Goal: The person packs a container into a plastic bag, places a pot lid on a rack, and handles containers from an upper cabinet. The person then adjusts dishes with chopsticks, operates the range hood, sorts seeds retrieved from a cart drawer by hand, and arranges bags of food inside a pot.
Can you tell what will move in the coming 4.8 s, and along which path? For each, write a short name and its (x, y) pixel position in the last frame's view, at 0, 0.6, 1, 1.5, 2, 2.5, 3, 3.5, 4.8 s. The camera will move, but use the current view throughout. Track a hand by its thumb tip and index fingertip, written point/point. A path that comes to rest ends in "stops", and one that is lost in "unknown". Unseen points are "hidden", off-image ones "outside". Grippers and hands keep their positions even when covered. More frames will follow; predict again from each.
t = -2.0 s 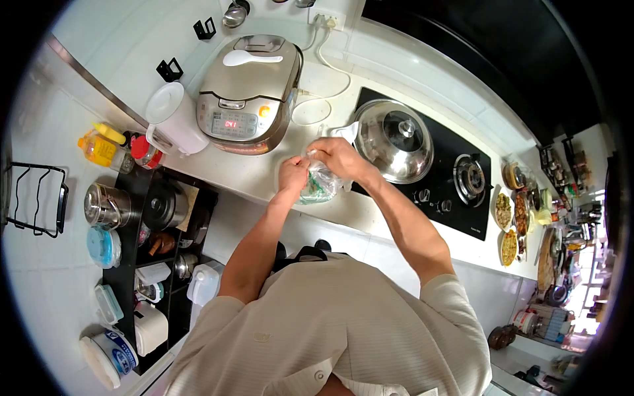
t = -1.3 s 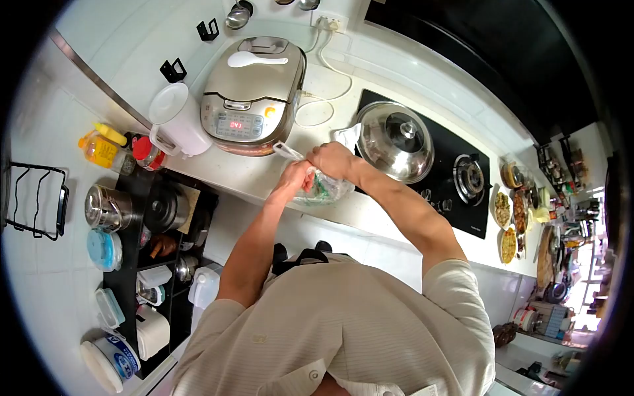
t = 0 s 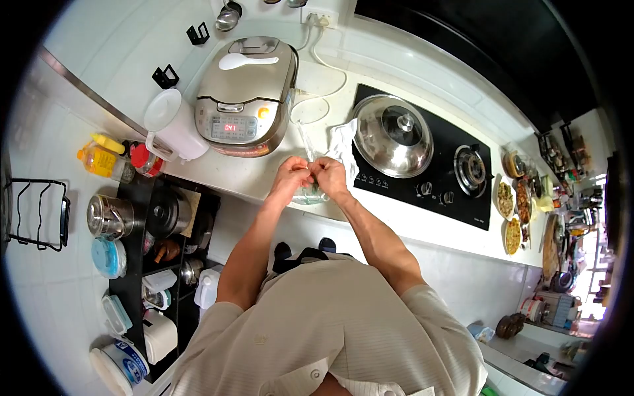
clear plastic bag with green print holding a container: (311, 185) (314, 184) (314, 184) (314, 184) (315, 183) (309, 183) (308, 182) (309, 180) (293, 178)
left hand: (309, 168)/(308, 164) (310, 170)/(308, 165) (308, 171)/(309, 163) (307, 167)/(302, 159) (307, 169)/(311, 159) (304, 167)/(305, 163) (315, 177)/(307, 177) (291, 175)/(293, 170) (269, 186)/(264, 182)
right hand: (311, 167)/(313, 171) (314, 164)/(315, 170) (311, 164)/(314, 167) (313, 163)/(316, 166) (312, 168)/(314, 167) (316, 174)/(315, 170) (317, 172)/(314, 170) (321, 166)/(320, 166) (291, 160)/(294, 155)

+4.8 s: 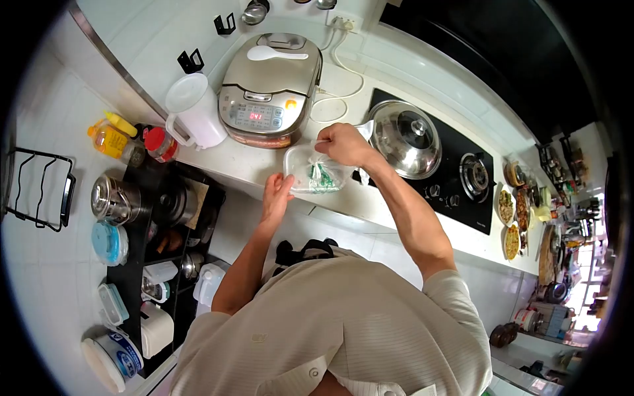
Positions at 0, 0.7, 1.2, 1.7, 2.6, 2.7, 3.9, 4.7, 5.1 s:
steel pot lid with glass center: (404, 140) (404, 140) (404, 140) (404, 140) (404, 140) (404, 140) (433, 117) (136, 245) (13, 204)
left hand: (290, 176)/(284, 173) (300, 199)/(288, 172) (283, 206)/(287, 193) (308, 268)/(312, 268) (415, 237)/(417, 230) (431, 202)/(433, 194) (436, 115)/(445, 113) (166, 289)/(153, 268) (30, 232)/(31, 224)
right hand: (319, 150)/(320, 147) (328, 159)/(326, 150) (351, 179)/(349, 174) (348, 288)/(353, 283) (385, 328)/(383, 324) (367, 330)/(366, 326) (406, 293)/(402, 293) (364, 268)/(360, 264) (310, 276)/(305, 272)

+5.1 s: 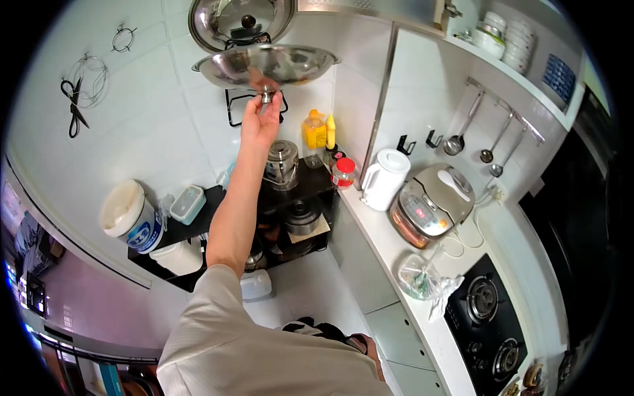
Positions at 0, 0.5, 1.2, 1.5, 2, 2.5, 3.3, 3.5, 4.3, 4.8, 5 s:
steel pot lid with glass center: (266, 67) (250, 58) (254, 69) stops
left hand: (259, 96)/(263, 95) (249, 77)/(254, 77) (274, 107)/(283, 112) (386, 242)/(384, 245) outside outside unknown
right hand: (354, 340)/(352, 335) (338, 314)/(338, 312) (341, 329)/(341, 329) (385, 331)/(387, 328) outside outside unknown

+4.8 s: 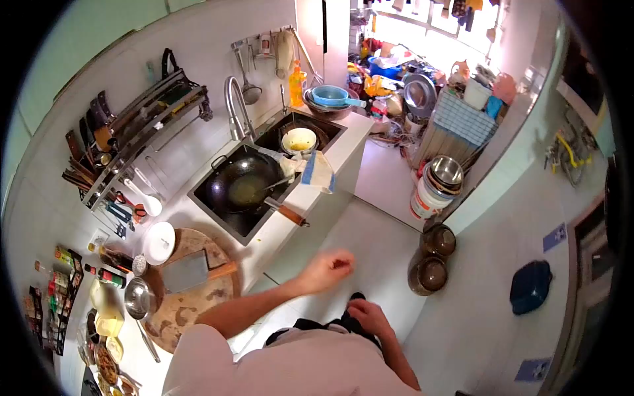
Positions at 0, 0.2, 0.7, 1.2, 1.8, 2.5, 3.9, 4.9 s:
pale green cabinet door with textured metal backing: hidden outside outside outside hidden (97, 11) hidden hidden
clear round jar lid: hidden hidden hidden hidden hidden hidden (351, 111) (339, 143)
left hand: (350, 269)/(351, 264) (356, 201)/(355, 192) (297, 37)/(297, 24) outside outside/(155, 1) outside (361, 123)/(350, 110) (345, 150)/(332, 139)
right hand: (351, 310)/(350, 304) (378, 252)/(374, 247) (368, 113)/(362, 109) (334, 18)/(328, 13) outside (342, 85)/(335, 80) (367, 124)/(339, 121) (360, 127)/(349, 110)

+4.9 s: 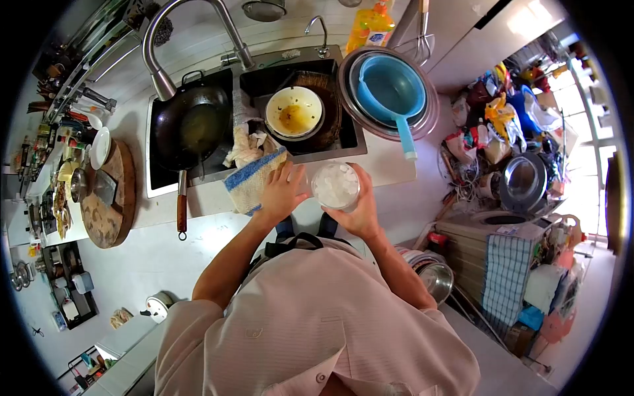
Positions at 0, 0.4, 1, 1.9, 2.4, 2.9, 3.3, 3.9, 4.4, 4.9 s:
clear round jar of white rock sugar: (336, 186) (328, 177) (311, 204) (312, 209) (311, 209) (310, 205) (309, 201) (307, 195) (307, 182) (306, 176)
small white lump of rock sugar: hidden hidden hidden hidden hidden hidden hidden hidden (300, 175) (281, 159)
left hand: (304, 193)/(302, 165) (289, 171)/(294, 163) (306, 206)/(310, 196) (308, 209)/(311, 203) (307, 212)/(309, 204) (303, 206)/(309, 200) (300, 201)/(306, 196) (303, 197)/(308, 191) (299, 176)/(302, 171) (274, 152)/(278, 144)
right hand: (325, 208)/(350, 162) (323, 200)/(345, 159) (298, 219)/(316, 176) (297, 224)/(317, 183) (297, 225)/(317, 182) (297, 219)/(318, 176) (297, 217)/(316, 174) (297, 213)/(315, 170) (301, 203)/(321, 161) (301, 200)/(323, 157)

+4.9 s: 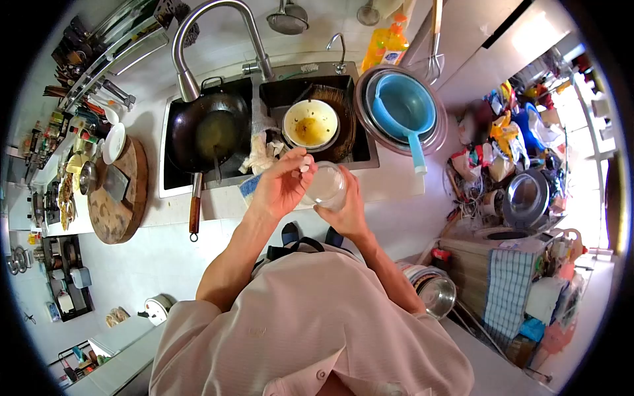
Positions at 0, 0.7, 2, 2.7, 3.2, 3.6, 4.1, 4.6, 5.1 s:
clear round jar of white rock sugar: (325, 184) (345, 182) (351, 186) (330, 193) (294, 219) (235, 241) (185, 263) (127, 264) hidden
clear round jar lid: (312, 186) (312, 186) (351, 181) (327, 189) (279, 235) (208, 268) (155, 276) (96, 282) hidden
left hand: (299, 158)/(302, 151) (293, 192)/(290, 199) (319, 200)/(322, 204) (313, 178)/(329, 181) (276, 197)/(299, 185) (218, 225)/(232, 207) (164, 238)/(185, 227) (129, 242)/(141, 235) (96, 241)/(108, 248)
right hand: (319, 206)/(342, 166) (336, 200)/(358, 171) (348, 197)/(348, 168) (333, 204)/(324, 167) (299, 242)/(267, 220) (243, 267)/(186, 248) (163, 287)/(136, 239) (122, 296)/(81, 238) unknown

